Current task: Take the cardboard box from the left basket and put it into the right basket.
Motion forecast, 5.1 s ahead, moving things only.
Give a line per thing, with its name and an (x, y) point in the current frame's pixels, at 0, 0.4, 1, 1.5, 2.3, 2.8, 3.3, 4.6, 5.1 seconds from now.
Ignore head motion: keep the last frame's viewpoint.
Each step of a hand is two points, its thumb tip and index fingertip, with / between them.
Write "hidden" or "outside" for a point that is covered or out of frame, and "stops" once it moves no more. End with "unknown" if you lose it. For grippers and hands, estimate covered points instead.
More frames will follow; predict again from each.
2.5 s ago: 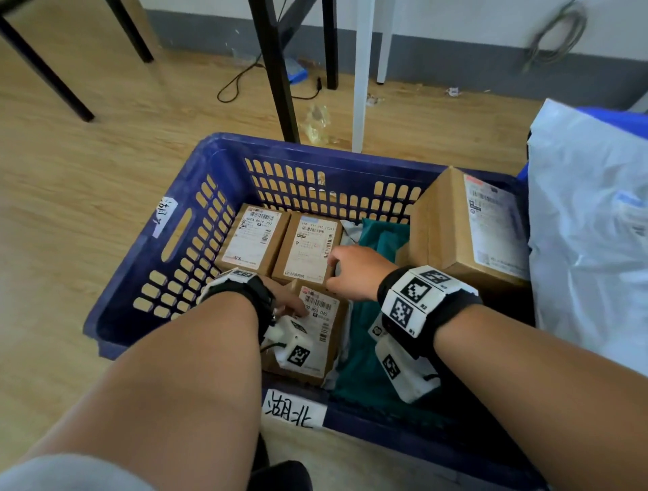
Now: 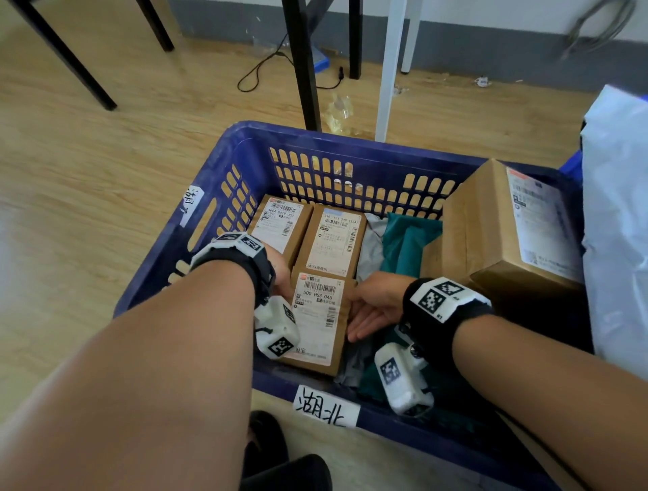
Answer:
cardboard box with blue-marked label: (333, 243) (333, 243) (334, 244) (330, 227) (384, 182) (443, 194) (413, 204) (249, 303) (248, 312)

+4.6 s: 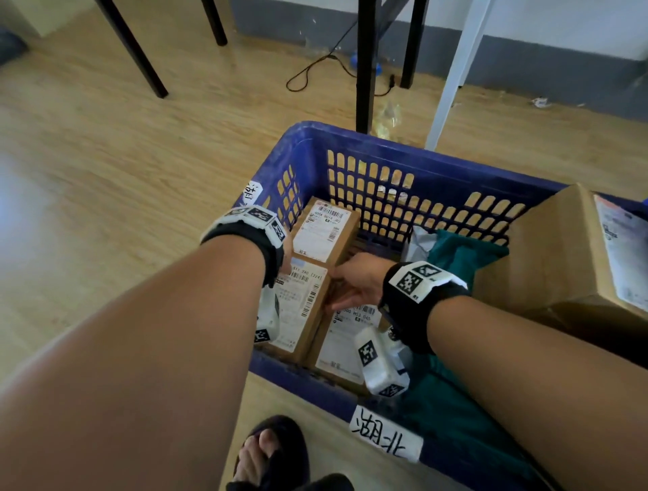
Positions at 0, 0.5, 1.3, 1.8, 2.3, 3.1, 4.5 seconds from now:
cardboard box with blue-marked label: (295, 307) (311, 307) stops
cardboard box with red-trimmed label: (323, 232) (323, 232) (334, 233) (354, 210) (446, 169) outside hidden
left hand: (292, 273)/(281, 256) (287, 271)/(273, 256) (316, 243)/(306, 237) (333, 220)/(326, 218) (398, 165)/(380, 179) outside outside
right hand: (327, 278)/(322, 283) (352, 266)/(350, 271) (360, 251)/(352, 250) (382, 231)/(371, 223) (477, 191)/(465, 194) outside unknown

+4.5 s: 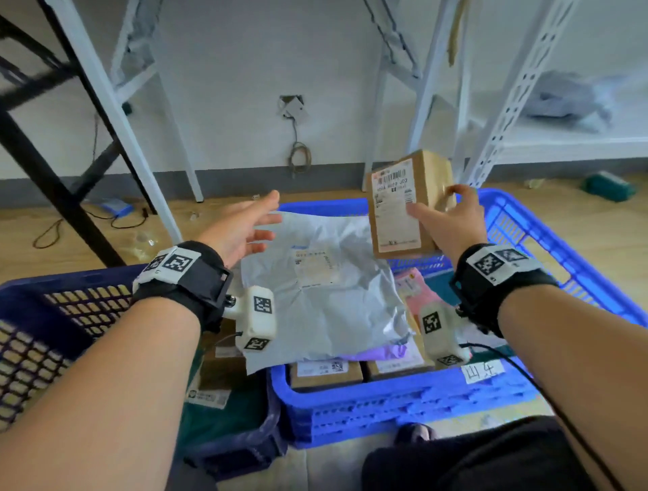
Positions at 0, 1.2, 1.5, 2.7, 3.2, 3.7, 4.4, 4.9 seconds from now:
cardboard box with red-trimmed label: (408, 205) (446, 294) (446, 294) hidden hidden hidden hidden hidden
taped cardboard box with red-cornered label: hidden (222, 291) (216, 291) (76, 339) (73, 352) stops
cardboard box with QR-code label: (223, 359) (223, 359) (223, 359) (223, 359) (223, 359) (211, 348) (196, 335) (203, 340)
left hand: (277, 189)/(279, 204) (224, 277)/(202, 293) (224, 296)/(215, 311) (58, 362)/(51, 336) (48, 377)/(44, 368) (94, 345)/(95, 346) (223, 324)/(209, 317) (211, 336)/(205, 340)
right hand: (409, 200)/(444, 188) (262, 233)/(265, 220) (229, 255)/(228, 249) (92, 343)/(98, 352) (88, 354)/(92, 361) (130, 312)/(121, 319) (233, 299)/(237, 304) (222, 335)/(245, 305)

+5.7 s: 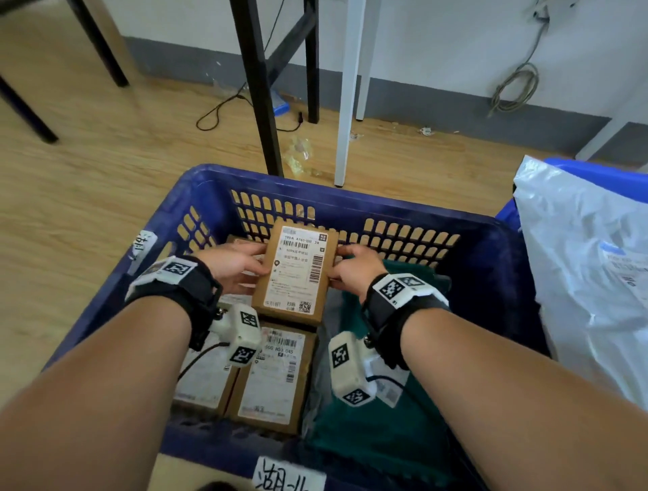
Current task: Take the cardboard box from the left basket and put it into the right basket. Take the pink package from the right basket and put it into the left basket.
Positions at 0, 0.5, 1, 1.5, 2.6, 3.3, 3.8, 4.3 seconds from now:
cardboard box with QR-code label: (297, 272) (293, 285) (297, 288) (299, 287) (305, 285) stops
left hand: (269, 273)/(283, 255) (267, 270)/(265, 272) (283, 286)/(287, 256) (291, 281)/(286, 252) outside outside outside outside
right hand: (320, 274)/(325, 256) (328, 276)/(326, 275) (319, 299)/(330, 300) (330, 274)/(325, 270) outside outside outside outside

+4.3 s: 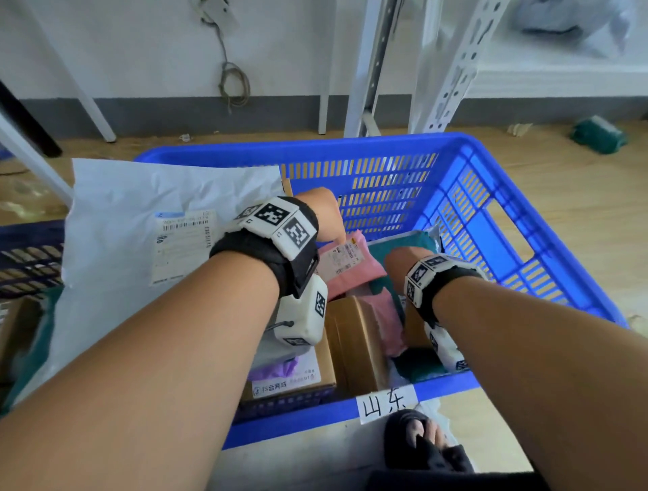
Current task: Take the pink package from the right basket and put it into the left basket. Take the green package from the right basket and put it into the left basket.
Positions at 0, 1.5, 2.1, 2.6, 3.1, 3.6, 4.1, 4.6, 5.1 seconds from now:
cardboard box with red-trimmed label: (415, 324) (388, 317) stops
pink package: (385, 319) (392, 198) (340, 184) (328, 189) (204, 156) outside outside (68, 315) (26, 322)
left hand: (342, 235)/(334, 226) (322, 205)/(319, 210) (305, 180)/(307, 177) (312, 188)/(304, 184) (200, 198)/(200, 184) outside outside (43, 326)/(42, 323) (3, 275)/outside
right hand: (390, 283)/(398, 277) (432, 204)/(434, 203) (369, 196)/(362, 193) (357, 194)/(348, 186) (263, 121)/(271, 115) (56, 178)/(64, 162) (91, 189)/(94, 193) (98, 212)/(100, 215) (112, 205)/(114, 208)

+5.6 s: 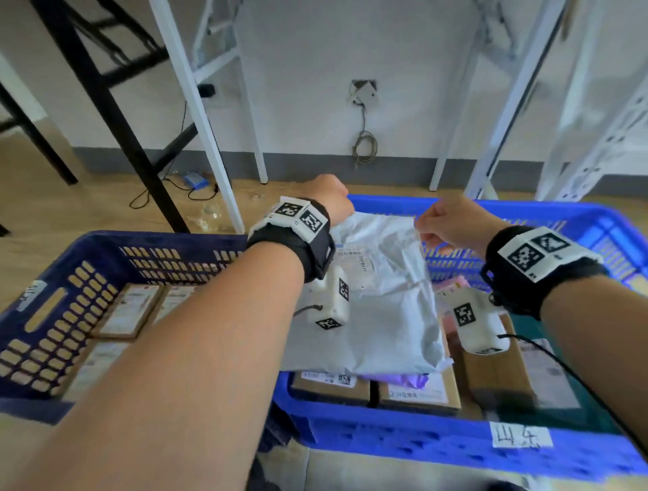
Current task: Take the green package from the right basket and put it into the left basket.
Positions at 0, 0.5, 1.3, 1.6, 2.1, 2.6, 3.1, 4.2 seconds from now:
green package: (557, 380) (557, 380) (539, 364) (572, 331) (550, 261) (480, 243) (458, 239) (366, 245)
left hand: (343, 203)/(342, 198) (466, 253)/(460, 250) (452, 256)/(456, 253) (463, 239)/(463, 237) (442, 236)/(435, 241) (446, 217)/(449, 223) (425, 215)/(429, 213) (335, 223)/(339, 217)
right hand: (425, 227)/(422, 235) (554, 283)/(556, 293) (537, 346)/(563, 347) (578, 309)/(584, 309) (588, 225)/(591, 217) (532, 208)/(519, 208) (511, 224)/(499, 213) (424, 225)/(421, 205)

